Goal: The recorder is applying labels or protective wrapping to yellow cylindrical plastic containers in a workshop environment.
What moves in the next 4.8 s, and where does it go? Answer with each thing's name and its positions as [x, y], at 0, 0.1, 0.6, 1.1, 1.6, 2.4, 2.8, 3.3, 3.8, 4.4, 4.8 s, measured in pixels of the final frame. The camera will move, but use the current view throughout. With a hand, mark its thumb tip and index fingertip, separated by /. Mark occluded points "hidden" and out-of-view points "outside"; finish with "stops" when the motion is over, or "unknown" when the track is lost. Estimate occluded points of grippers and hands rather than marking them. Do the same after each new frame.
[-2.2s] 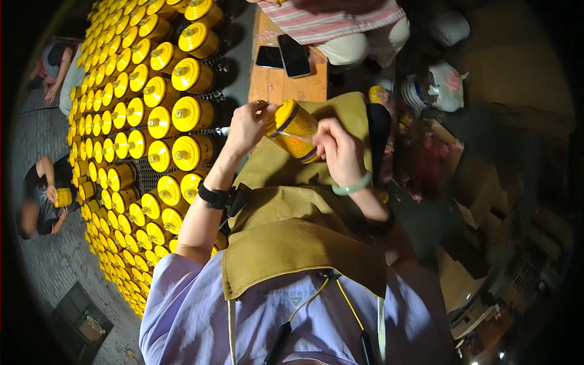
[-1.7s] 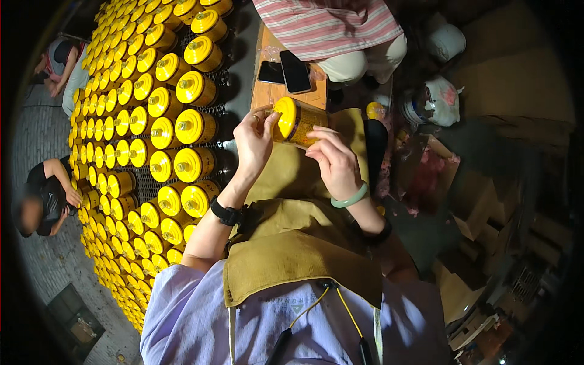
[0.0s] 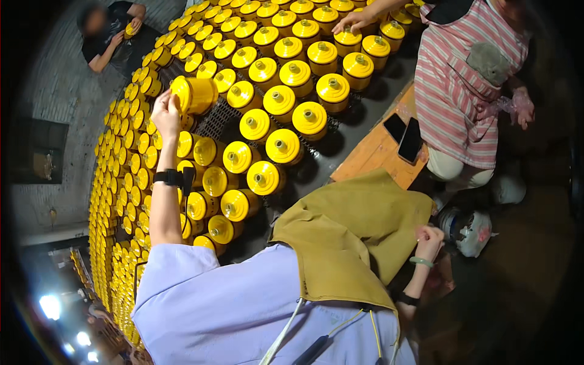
yellow cylindrical container: [194, 95] [201, 110] hidden hidden hidden hidden hidden hidden hidden hidden hidden
yellow cylindrical container: [244, 96] [244, 96] [245, 96] [236, 90] [349, 178] [369, 202] [373, 201] [377, 188] [385, 179] [227, 85] hidden
clear plastic film: hidden hidden hidden hidden hidden hidden [380, 199] [380, 202] [432, 180] hidden hidden
left hand: [176, 97]/[176, 94] [187, 107]/[185, 106] [236, 97]/[230, 91] [220, 81]/[216, 82] [348, 146]/[355, 148] [378, 174]/[377, 175] [381, 171]/[375, 171] [369, 159]/[364, 160] [373, 140]/[378, 147] [201, 84]/[201, 77] [251, 81]/[248, 73]
right hand: [424, 233]/[425, 229] [424, 230]/[425, 225] [439, 220]/[438, 210] [421, 217]/[420, 210] [379, 201]/[385, 190] [378, 208]/[386, 205] [392, 204]/[391, 204] [389, 211]/[396, 210] [443, 208]/[440, 202] [413, 234]/[417, 222] [393, 232]/[392, 230]

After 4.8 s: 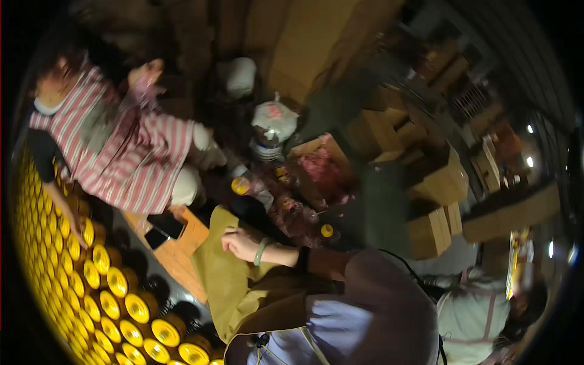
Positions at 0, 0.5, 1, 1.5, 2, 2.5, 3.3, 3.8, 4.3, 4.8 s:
yellow cylindrical container: hidden hidden hidden [175, 307] [217, 290] [220, 288] [220, 287] [204, 277] [199, 269] [176, 258]
clear plastic film: hidden hidden hidden hidden hidden hidden hidden hidden [229, 278] [200, 250]
left hand: [125, 344]/[120, 345] [127, 322]/[121, 321] [134, 317]/[128, 313] [153, 305]/[150, 296] [182, 282]/[186, 276] [184, 282]/[188, 285] [184, 281]/[188, 282] [179, 284]/[178, 282] [170, 290]/[168, 284] [150, 294]/[151, 280]
right hand: [231, 244]/[228, 247] [217, 260]/[221, 257] [216, 256]/[221, 255] [201, 279]/[192, 268] [213, 288]/[199, 272] [214, 284]/[211, 274] [217, 282]/[220, 279] [216, 275]/[220, 275] [245, 286]/[236, 292] [215, 252]/[213, 249]

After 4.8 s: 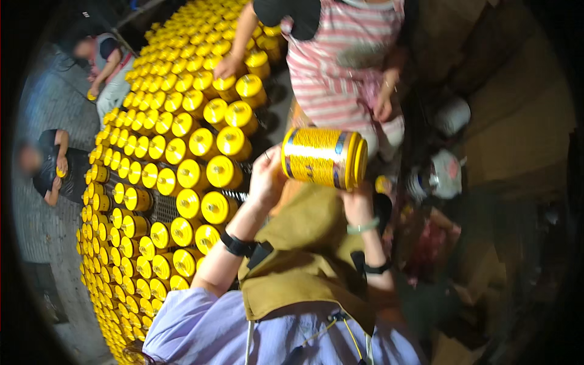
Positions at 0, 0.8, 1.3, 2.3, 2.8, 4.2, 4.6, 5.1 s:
yellow cylindrical container: [323, 158] [307, 153] [290, 161] [150, 221] hidden hidden hidden hidden
yellow cylindrical container: hidden hidden hidden [173, 185] [167, 184] [304, 211] [306, 207] [308, 183]
clear plastic film: [342, 174] [365, 116] [388, 197] hidden hidden hidden hidden hidden
left hand: [278, 148]/[290, 145] [268, 156]/[278, 154] [252, 156]/[261, 153] [142, 217]/[139, 217] [155, 180]/[154, 180] [293, 186]/[289, 186] [292, 183]/[286, 184] [277, 158]/[284, 166]
right hand: [340, 187]/[341, 184] [398, 126]/[398, 129] [406, 174]/[413, 157] [370, 188]/[366, 180] [354, 199]/[352, 192] [313, 212]/[315, 205] [321, 202]/[320, 201] [332, 194]/[329, 185]

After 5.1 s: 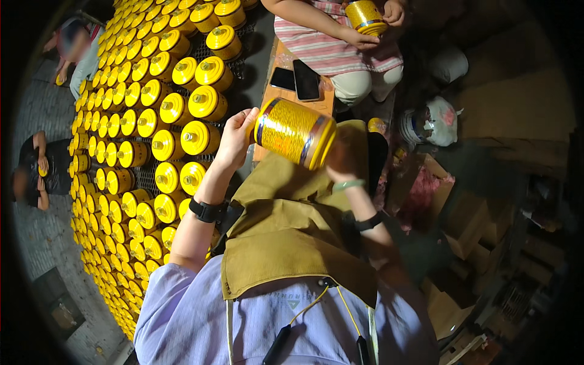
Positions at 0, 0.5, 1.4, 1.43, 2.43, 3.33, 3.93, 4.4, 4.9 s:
yellow cylindrical container: [294, 133] [253, 111] [131, 155] [131, 155] hidden hidden hidden hidden hidden
yellow cylindrical container: hidden hidden hidden hidden [185, 125] [299, 156] [300, 152] [300, 134] [295, 127]
clear plastic film: hidden hidden hidden hidden hidden hidden hidden [299, 160] [360, 150]
left hand: [254, 109]/[264, 116] [203, 111]/[212, 114] [128, 178]/[121, 177] [126, 174]/[118, 172] [142, 129]/[145, 117] [283, 134]/[277, 134] [285, 128]/[279, 128] [269, 117]/[272, 119] [256, 109]/[266, 111]
right hand: [322, 145]/[318, 134] [370, 157]/[369, 144] [377, 153]/[375, 150] [376, 154]/[375, 150] [409, 157]/[415, 150] [303, 167]/[305, 149] [312, 152]/[314, 147] [320, 169]/[315, 164] [422, 134]/[408, 106]

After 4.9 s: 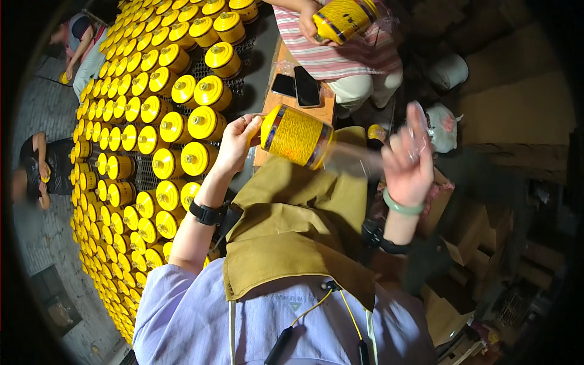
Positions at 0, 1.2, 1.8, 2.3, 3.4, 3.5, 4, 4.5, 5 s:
yellow cylindrical container: [296, 136] [129, 140] hidden hidden hidden hidden hidden hidden hidden
yellow cylindrical container: hidden [152, 142] [128, 134] [281, 160] [289, 158] [291, 153] [295, 143] [291, 142] [169, 120]
clear plastic film: hidden hidden hidden hidden [286, 152] [290, 153] [296, 159] [345, 119] hidden
left hand: [257, 118]/[268, 120] [137, 164]/[131, 160] [107, 146]/[107, 139] [267, 137]/[269, 136] [274, 128]/[269, 129] [272, 126]/[266, 129] [266, 123]/[265, 129] [254, 112]/[262, 119] [142, 133]/[144, 130]
right hand: [418, 144]/[404, 116] [376, 154]/[380, 151] [346, 153]/[341, 149] [286, 165]/[285, 151] [307, 149]/[305, 150] [310, 155]/[310, 156] [312, 169]/[312, 165] [350, 121]/[351, 122] [355, 160]/[367, 133]

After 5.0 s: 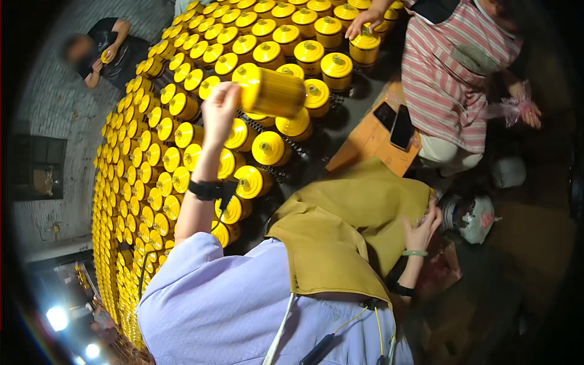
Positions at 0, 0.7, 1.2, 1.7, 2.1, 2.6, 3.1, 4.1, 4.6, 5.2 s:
yellow cylindrical container: [269, 92] [214, 90] [214, 90] hidden hidden hidden hidden hidden hidden hidden
yellow cylindrical container: hidden hidden [207, 85] [348, 167] [365, 189] [368, 187] [383, 153] [204, 87] hidden hidden
clear plastic film: hidden hidden hidden hidden hidden [376, 186] [366, 193] [407, 213] [421, 220] hidden
left hand: [237, 89]/[239, 88] [202, 101]/[194, 100] [195, 80]/[193, 78] [338, 141]/[345, 141] [366, 163]/[361, 162] [367, 158]/[362, 156] [362, 124]/[365, 133] [188, 86]/[185, 84] [229, 80]/[230, 75] [259, 58]/[260, 51]
right hand: [409, 218]/[431, 201] [432, 220]/[434, 204] [426, 210]/[428, 200] [365, 185]/[371, 171] [373, 195]/[381, 188] [381, 194]/[384, 191] [367, 206]/[364, 195] [421, 227]/[423, 218] [412, 218]/[418, 223] [414, 224]/[418, 225]

